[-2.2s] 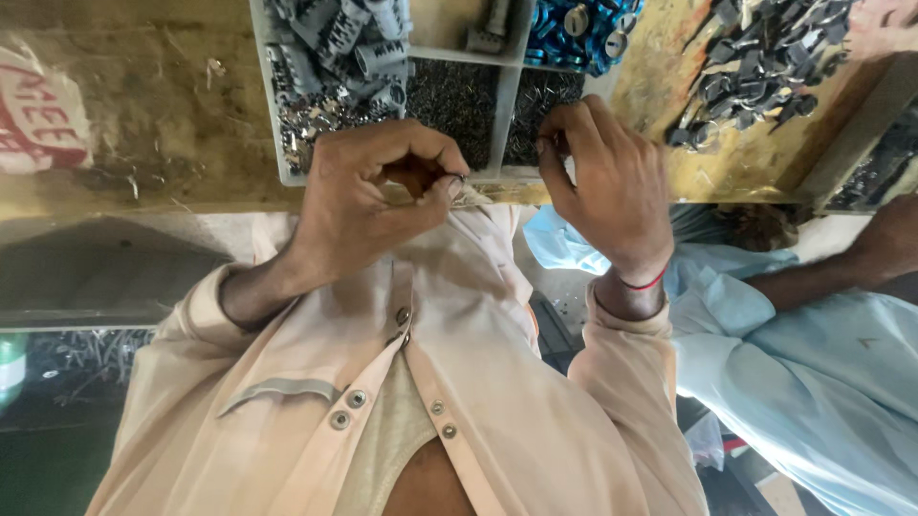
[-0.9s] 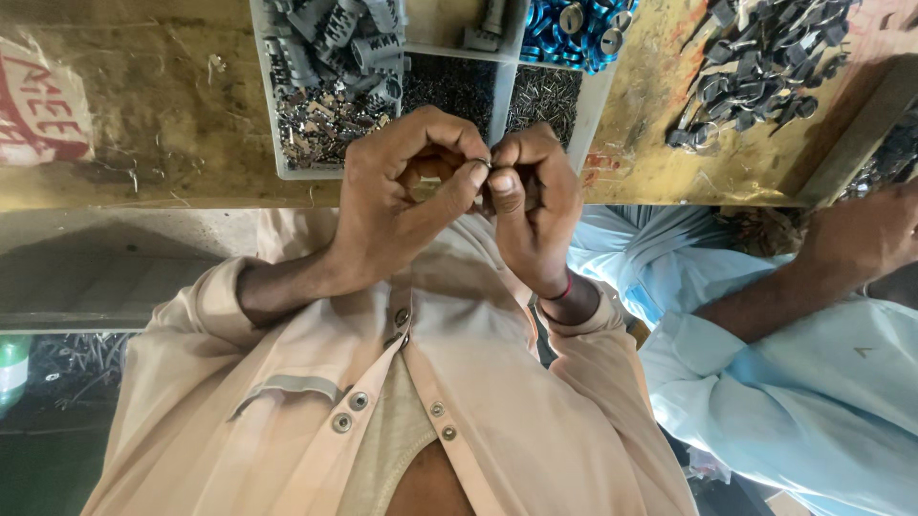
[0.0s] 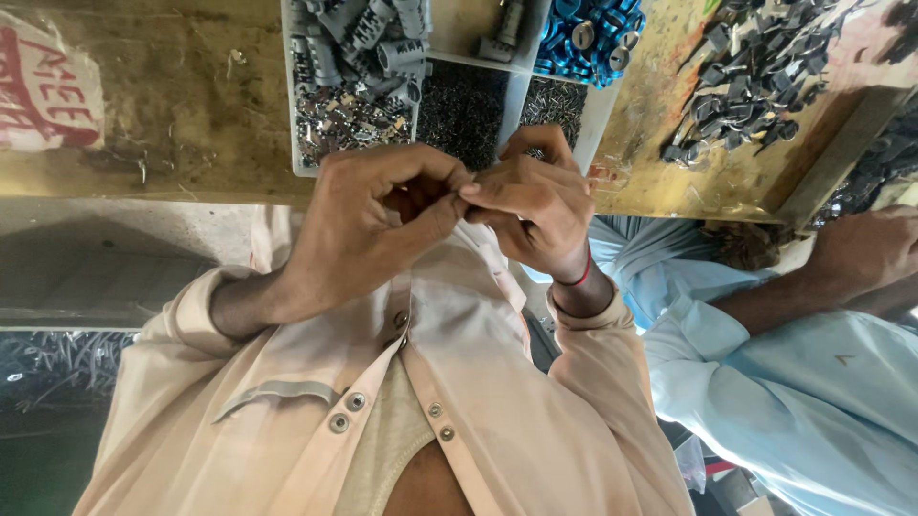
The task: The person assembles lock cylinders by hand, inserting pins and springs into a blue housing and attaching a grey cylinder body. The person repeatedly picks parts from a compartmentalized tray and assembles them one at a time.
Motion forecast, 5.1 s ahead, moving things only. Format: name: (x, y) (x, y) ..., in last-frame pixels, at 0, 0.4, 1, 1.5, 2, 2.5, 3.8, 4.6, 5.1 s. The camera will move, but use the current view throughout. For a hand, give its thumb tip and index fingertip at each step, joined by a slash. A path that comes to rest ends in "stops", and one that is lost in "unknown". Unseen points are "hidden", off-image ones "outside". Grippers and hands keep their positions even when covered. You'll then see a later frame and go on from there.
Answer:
blue lock cap: hidden hidden hidden hidden hidden hidden hidden (502, 169) (500, 202)
small metal lock plate: (466, 196) (467, 206) (482, 211) (471, 220) (481, 210) (476, 196) hidden hidden hidden
left hand: (457, 199)/(465, 185) (456, 213)/(464, 200) (469, 212)/(477, 202) (461, 225)/(471, 215) (471, 214)/(478, 210) (469, 199)/(474, 193) (482, 186)/(484, 162) (473, 191)/(477, 186) (495, 216)/(510, 180)
right hand: (461, 200)/(477, 194) (465, 202)/(479, 191) (485, 214)/(499, 191) (477, 247)/(492, 202) (506, 195)/(528, 149) unknown

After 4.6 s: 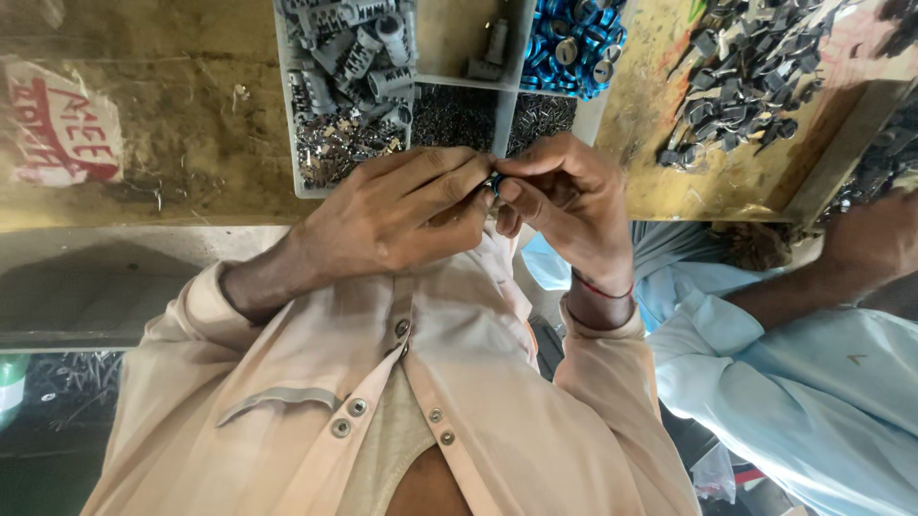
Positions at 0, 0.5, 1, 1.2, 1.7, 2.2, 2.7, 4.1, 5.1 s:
grey lock cylinder body: (486, 183) hidden hidden hidden hidden hidden (644, 65) stops
blue lock cap: (495, 182) (492, 214) (497, 189) (496, 182) (506, 184) (686, 141) (641, 85) stops
bunch of black-headed keys: hidden hidden hidden (757, 26) (541, 189) (690, 163) (640, 104) stops
left hand: (467, 204)/(470, 199) (490, 227)/(501, 193) (488, 199)/(500, 168) (485, 192)/(504, 158) (477, 190)/(499, 162) (488, 198)/(484, 129) (377, 166)/(373, 156) (386, 189)/(391, 176) (421, 187)/(428, 174)
right hand: (509, 186)/(507, 169) (491, 212)/(504, 160) outside (782, 21)/(786, 25) (546, 182)/(549, 161) (654, 158)/(715, 120) (466, 172)/(469, 154) (452, 155)/(455, 143) (485, 184)/(480, 179)

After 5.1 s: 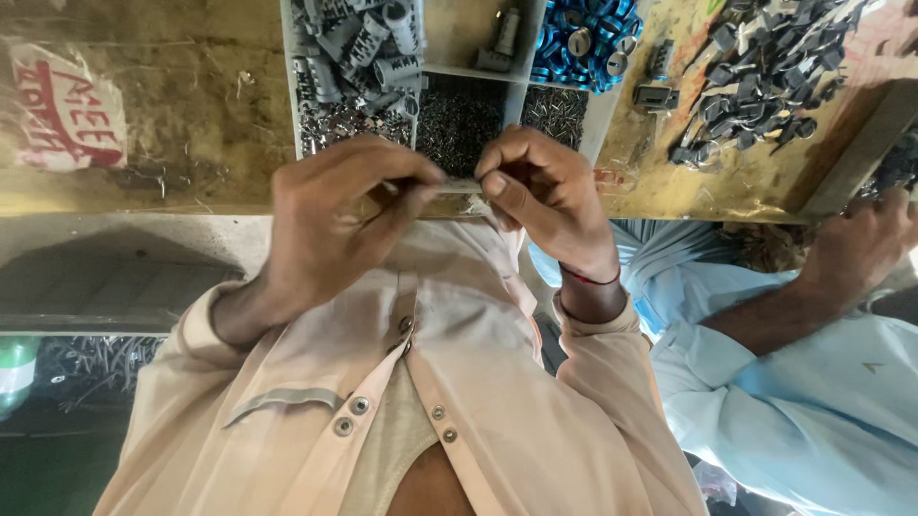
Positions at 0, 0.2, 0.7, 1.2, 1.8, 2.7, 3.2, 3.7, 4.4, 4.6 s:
grey lock cylinder body: (508, 30) (508, 30) (508, 30) (508, 30) (508, 30) (508, 30) (508, 30) (508, 30) (518, 17) (517, 136)
small metal lock plate: (438, 183) (478, 187) (474, 196) (475, 189) (481, 200) (497, 179) (478, 193) (468, 204) (476, 215) (474, 189)
left hand: (426, 180)/(433, 166) (459, 192)/(472, 172) (463, 190)/(470, 168) (466, 194)/(472, 178) (466, 202)/(470, 186) (482, 185)/(486, 170) (472, 200)/(469, 193) (458, 207)/(460, 198) (464, 217)/(470, 207) (462, 189)/(475, 182)
right hand: (492, 178)/(487, 173) (498, 187)/(485, 185) (481, 195)/(493, 181) (537, 153)/(541, 146) (549, 149)/(561, 144) (512, 188)/(514, 180) (478, 204)/(501, 187) (521, 144)/(521, 129) (538, 43)/(553, 9) (526, 114)/(516, 78)

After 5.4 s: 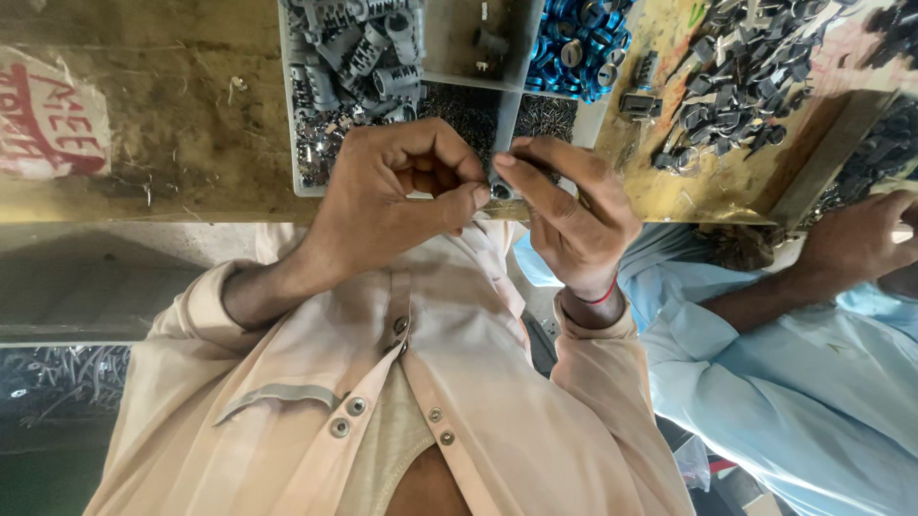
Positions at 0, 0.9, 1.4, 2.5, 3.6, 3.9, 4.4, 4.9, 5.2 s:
grey lock cylinder body: (502, 183) (514, 102) (516, 114) (500, 109) (436, 210) (459, 213) (466, 189) (465, 181) (419, 178)
small metal lock plate: (486, 189) (500, 91) (503, 102) hidden hidden hidden hidden hidden hidden
left hand: (480, 193)/(471, 185) (486, 103)/(480, 98) (490, 110)/(478, 116) (492, 134)/(484, 106) (426, 216)/(422, 197) (449, 214)/(453, 205) (453, 200)/(460, 190) (450, 197)/(457, 184) (411, 178)/(404, 169)
right hand: (523, 179)/(507, 160) (513, 119)/(535, 76) (509, 125)/(536, 94) (501, 128)/(530, 94) (587, 266)/(565, 249) (546, 159)/(554, 151) (559, 107)/(566, 89) (563, 68)/(571, 66) (573, 67)/(578, 59)

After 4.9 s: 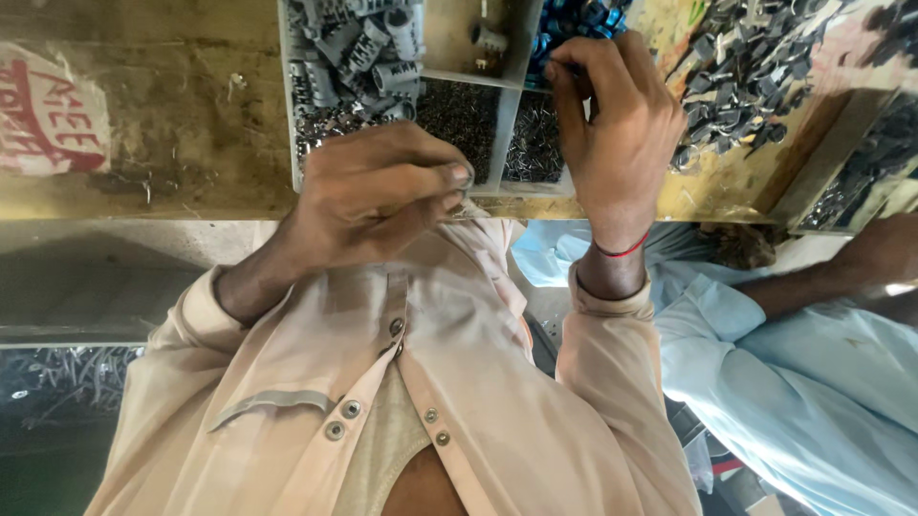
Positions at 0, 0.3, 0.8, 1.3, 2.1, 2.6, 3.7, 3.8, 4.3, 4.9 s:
grey lock cylinder body: (646, 65) (646, 65) (646, 65) (646, 65) (646, 65) (646, 65) (662, 178) (640, 186) (594, 175) (501, 70)
grey lock cylinder body: (463, 178) (417, 173) (446, 175) (483, 175) (483, 192) (483, 203) hidden hidden hidden hidden
blue lock cap: (643, 86) (643, 86) (643, 86) (643, 86) (643, 86) (643, 86) (625, 184) (601, 190) (557, 176) (493, 105)
blue lock cap: hidden hidden hidden (530, 160) (482, 187) (501, 210) (499, 199) (498, 200) (487, 187) (487, 177)
bunch of black-headed keys: (640, 104) (640, 104) (640, 104) (640, 104) (640, 104) (640, 104) (582, 187) (561, 195) (525, 176) (494, 137)
left hand: (449, 194)/(455, 180) (410, 174)/(402, 165) (435, 180)/(435, 170) (457, 214)/(476, 186) (469, 229)/(477, 191) (496, 218)/(511, 178) (495, 212)/(502, 171) (495, 211)/(498, 171) (479, 194)/(480, 156) (480, 221)/(462, 176)
right hand: (562, 65)/(570, 63) (572, 64)/(577, 56) (621, 47)/(624, 34) (525, 176)/(539, 140) (495, 188)/(506, 150) (636, 144)/(644, 117) (547, 194)/(619, 189) (526, 196)/(602, 192) (494, 185)/(562, 183) (476, 218)/(538, 152)

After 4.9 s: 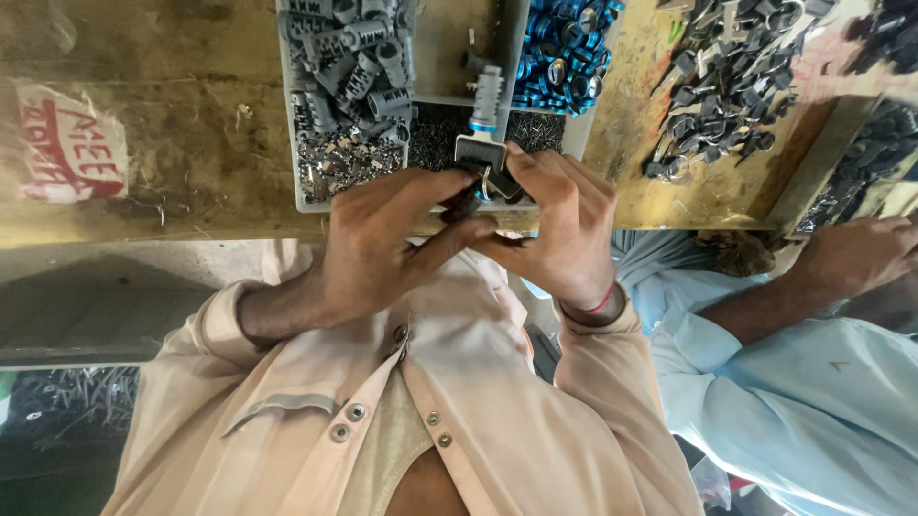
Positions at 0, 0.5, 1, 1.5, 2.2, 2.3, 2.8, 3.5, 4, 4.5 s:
small metal lock plate: hidden hidden hidden hidden (471, 187) (466, 186) (469, 186) (458, 200) (459, 205) (475, 180)
left hand: (474, 235)/(456, 193) (352, 254)/(407, 234) (369, 181)/(377, 162) (369, 185)/(369, 171) (453, 186)/(460, 168) (454, 185)/(459, 168) (457, 188)/(468, 169) (446, 205)/(451, 185) (446, 209)/(451, 192) (463, 186)/(466, 174)
right hand: (471, 232)/(526, 168) (611, 109)/(628, 44) (462, 171)/(469, 155) (455, 169)/(462, 160) (491, 194)/(481, 190) (489, 193)/(480, 189) (482, 182)/(481, 176) (519, 173)/(527, 167) (523, 168)/(527, 161) (493, 190)/(504, 182)

